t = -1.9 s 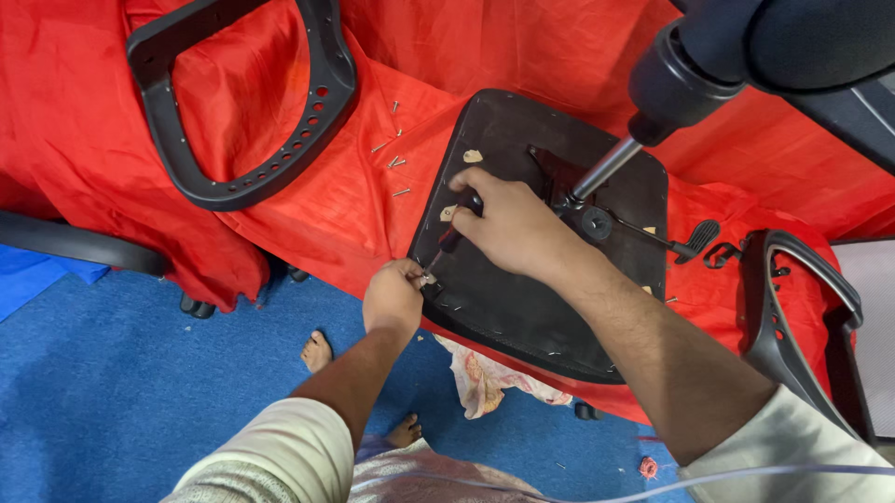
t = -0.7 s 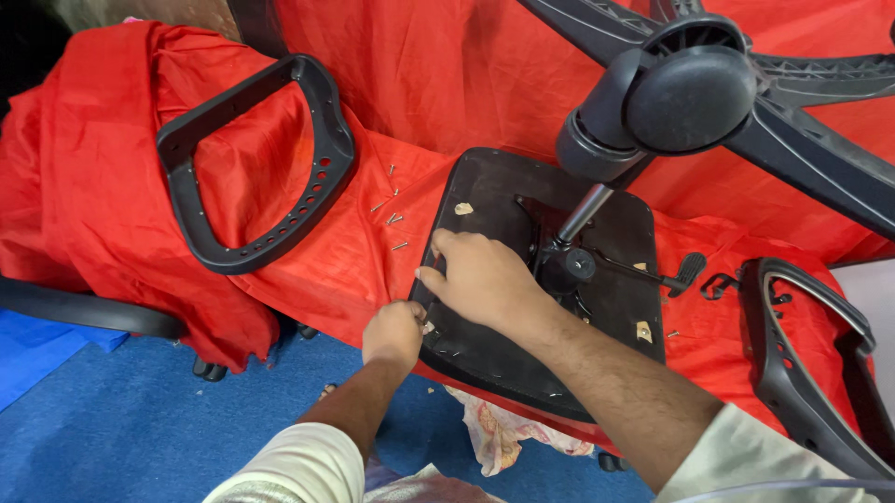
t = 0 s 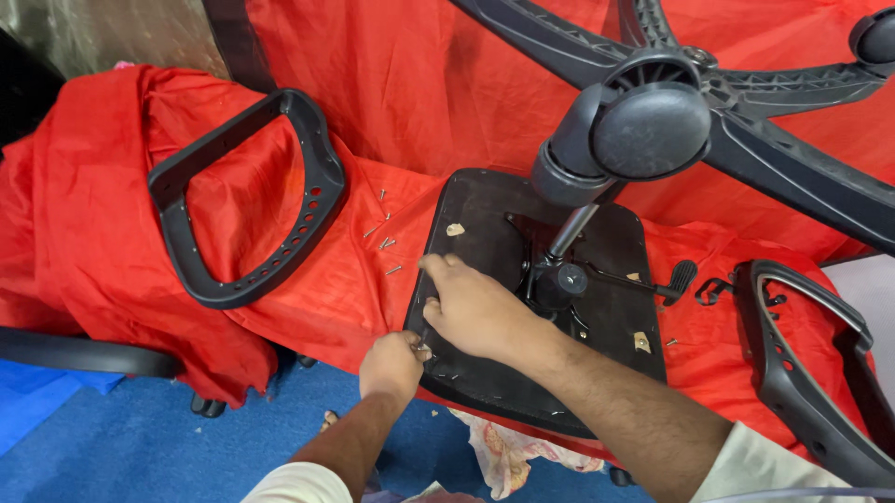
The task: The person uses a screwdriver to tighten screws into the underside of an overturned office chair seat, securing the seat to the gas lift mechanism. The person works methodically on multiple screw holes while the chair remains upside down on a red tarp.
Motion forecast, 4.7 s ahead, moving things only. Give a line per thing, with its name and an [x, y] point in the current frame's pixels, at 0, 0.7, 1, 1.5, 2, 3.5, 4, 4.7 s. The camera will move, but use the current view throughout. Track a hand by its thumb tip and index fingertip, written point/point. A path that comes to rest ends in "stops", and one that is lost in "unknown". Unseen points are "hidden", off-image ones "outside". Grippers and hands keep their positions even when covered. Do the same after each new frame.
right hand: [425, 302]/[424, 260] [421, 307]/[433, 301] [417, 320]/[399, 285] [422, 308]/[419, 260] [418, 313]/[419, 269] [426, 313]/[437, 295] [423, 316]/[434, 278] [416, 307]/[435, 300]

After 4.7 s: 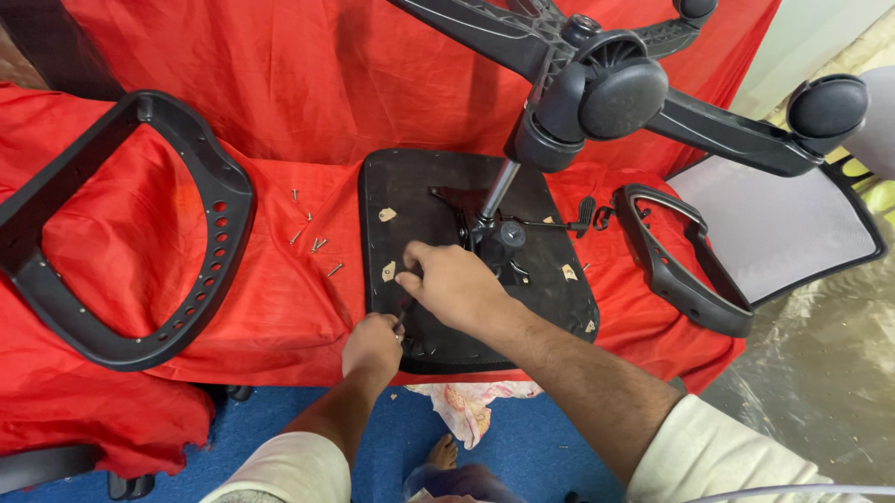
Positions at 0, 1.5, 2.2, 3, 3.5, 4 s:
dark-handled screwdriver: [411, 292] [414, 291] [412, 304] [417, 305] [414, 312] [414, 313]
right hand: [404, 281]/[414, 271] [409, 288]/[409, 274] [407, 296]/[423, 278] [417, 298]/[413, 264] [414, 306]/[407, 266] [423, 302]/[418, 264]

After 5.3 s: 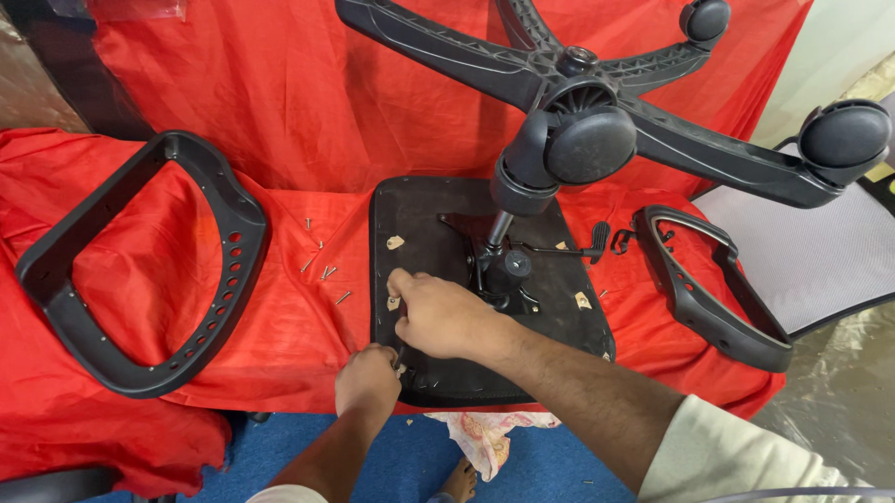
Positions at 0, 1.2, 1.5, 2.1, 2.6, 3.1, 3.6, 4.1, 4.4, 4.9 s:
dark-handled screwdriver: [401, 335] [398, 325] [396, 324] [401, 332] [405, 318] [410, 319] [411, 306] [409, 303] [408, 308] [404, 325]
left hand: [391, 370]/[395, 367] [395, 366]/[391, 360] [393, 366]/[394, 360] [392, 362]/[391, 363] [379, 375]/[397, 349] [394, 364]/[390, 337] [410, 331]/[404, 311] [407, 337]/[403, 318] [406, 338]/[410, 327] [400, 348]/[397, 348]
right hand: [399, 321]/[393, 290] [391, 318]/[403, 306] [395, 326]/[398, 304] [399, 319]/[398, 299] [404, 315]/[399, 287] [408, 296]/[413, 276] [396, 300]/[388, 271] [405, 305]/[411, 287] [414, 313]/[394, 293] [405, 321]/[395, 291]

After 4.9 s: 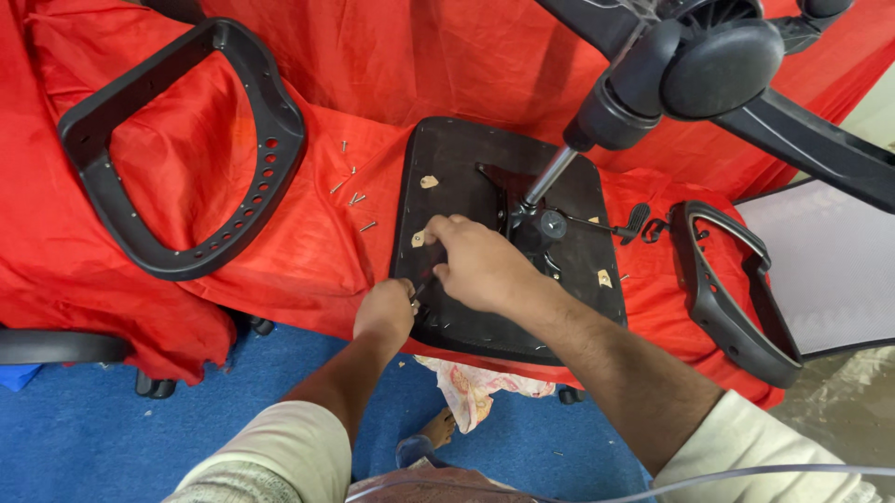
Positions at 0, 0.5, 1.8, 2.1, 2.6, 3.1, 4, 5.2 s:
dark-handled screwdriver: [431, 275] [426, 278] [428, 288] [421, 291] [428, 289] [429, 284] [430, 288] [443, 285]
left hand: [412, 302]/[409, 301] [409, 305]/[412, 311] [391, 332]/[399, 316] [386, 340]/[403, 316] [386, 352]/[409, 311] [390, 352]/[404, 315] [393, 344]/[398, 309] [390, 347]/[401, 306]
right hand: [433, 271]/[429, 239] [418, 279]/[418, 247] [424, 279]/[427, 244] [418, 277]/[440, 264] [426, 277]/[444, 264] [425, 279]/[443, 267] [417, 282]/[432, 269] [444, 277]/[452, 253]

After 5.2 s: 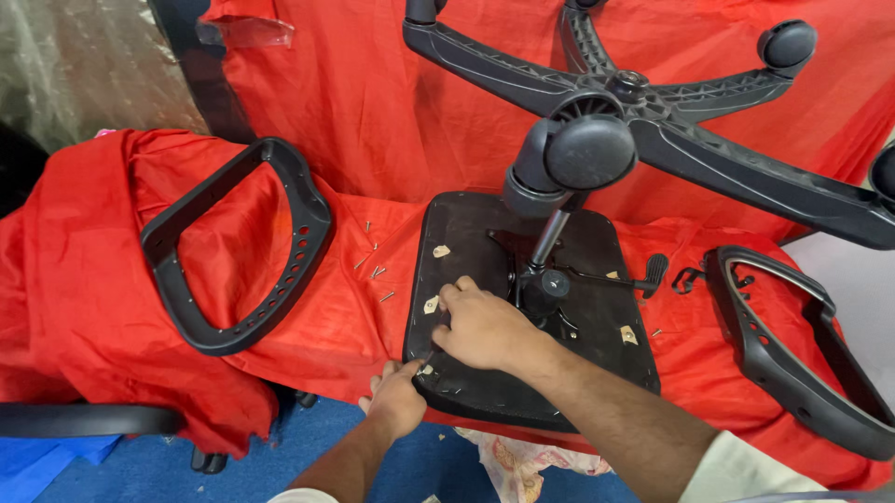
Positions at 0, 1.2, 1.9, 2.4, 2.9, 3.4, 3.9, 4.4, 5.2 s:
dark-handled screwdriver: [438, 338] [425, 347] [431, 344] [428, 341] [425, 341] [415, 342] [413, 339] stops
left hand: [410, 403]/[422, 363] [424, 395]/[425, 384] [423, 388]/[421, 381] [421, 385]/[421, 382] [424, 389]/[419, 385] [415, 385]/[414, 378] [425, 392]/[419, 388] [413, 387]/[422, 383] [415, 389]/[423, 388]
right hand: [437, 330]/[446, 308] [421, 337]/[435, 329] [424, 350]/[437, 319] [418, 349]/[439, 330] [418, 356]/[429, 332] [404, 353]/[423, 335] [406, 341]/[424, 336] [408, 340]/[423, 332] [408, 341]/[417, 318]

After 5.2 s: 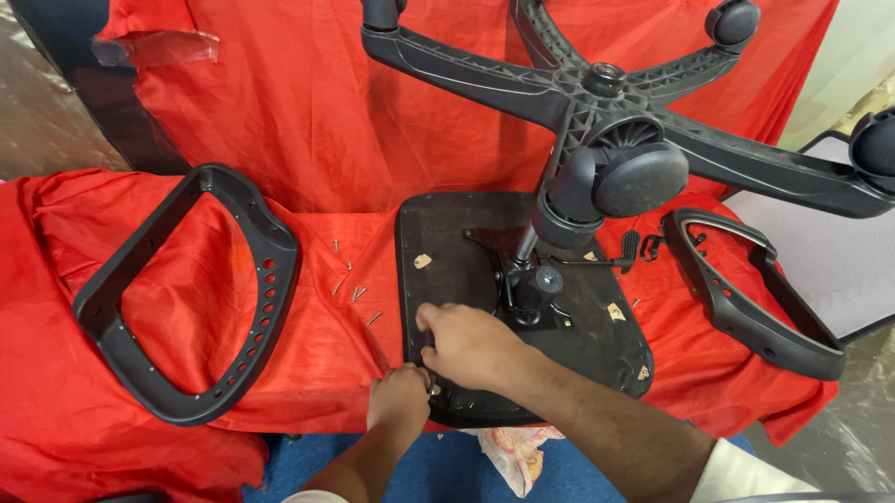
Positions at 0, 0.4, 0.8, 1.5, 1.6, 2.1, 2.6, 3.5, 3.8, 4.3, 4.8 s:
dark-handled screwdriver: [427, 345] [428, 349] [425, 350] [427, 348] [424, 343] [426, 342] [428, 347] [434, 354] [429, 347] [435, 354] [432, 370]
right hand: [422, 353]/[424, 327] [429, 363]/[426, 333] [421, 372]/[439, 341] [430, 355]/[421, 327] [424, 353]/[425, 328] [421, 351]/[423, 330] [426, 358]/[433, 341] [430, 362]/[431, 335] [423, 355]/[445, 334] [433, 367]/[445, 337] [424, 356]/[454, 344]

